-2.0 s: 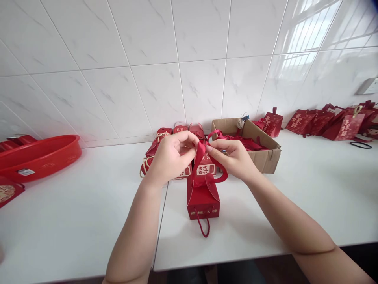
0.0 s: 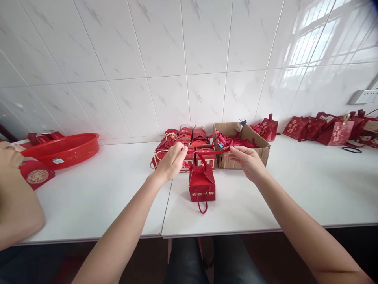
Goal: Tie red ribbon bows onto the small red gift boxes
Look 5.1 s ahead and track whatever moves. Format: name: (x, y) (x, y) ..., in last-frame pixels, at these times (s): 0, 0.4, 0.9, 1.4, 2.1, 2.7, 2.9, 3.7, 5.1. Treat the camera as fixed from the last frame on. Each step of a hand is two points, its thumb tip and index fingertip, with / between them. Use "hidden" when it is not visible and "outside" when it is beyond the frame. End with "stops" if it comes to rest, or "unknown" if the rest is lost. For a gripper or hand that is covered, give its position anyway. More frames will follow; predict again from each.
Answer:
red satin ribbon: (203, 155) (204, 156) (203, 150) (201, 149) (202, 165) (201, 168) (202, 171) (208, 159) (204, 179)
left hand: (186, 147)/(181, 157) (182, 145)/(181, 151) (197, 131)/(194, 130) (200, 126)/(199, 128) (164, 149)/(159, 151) (156, 158)/(151, 161) (155, 164)/(150, 167) (194, 119)/(191, 121) (203, 162)/(203, 164)
right hand: (231, 148)/(227, 152) (234, 141)/(230, 145) (213, 125)/(212, 124) (203, 133)/(201, 135) (239, 155)/(239, 158) (254, 164)/(255, 168) (259, 167)/(259, 170) (217, 104)/(216, 108) (210, 167)/(205, 164)

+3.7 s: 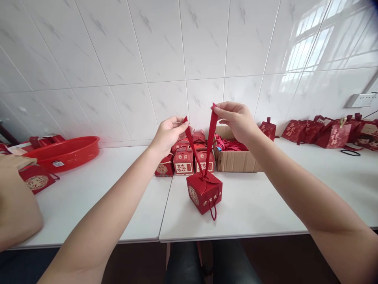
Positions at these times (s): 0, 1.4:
small red gift box with cord handle: (204, 193) (206, 178)
red satin ribbon: (206, 162) (203, 181)
left hand: (193, 123)/(189, 124) (202, 165)/(202, 166)
right hand: (214, 108)/(214, 112) (209, 170)/(204, 167)

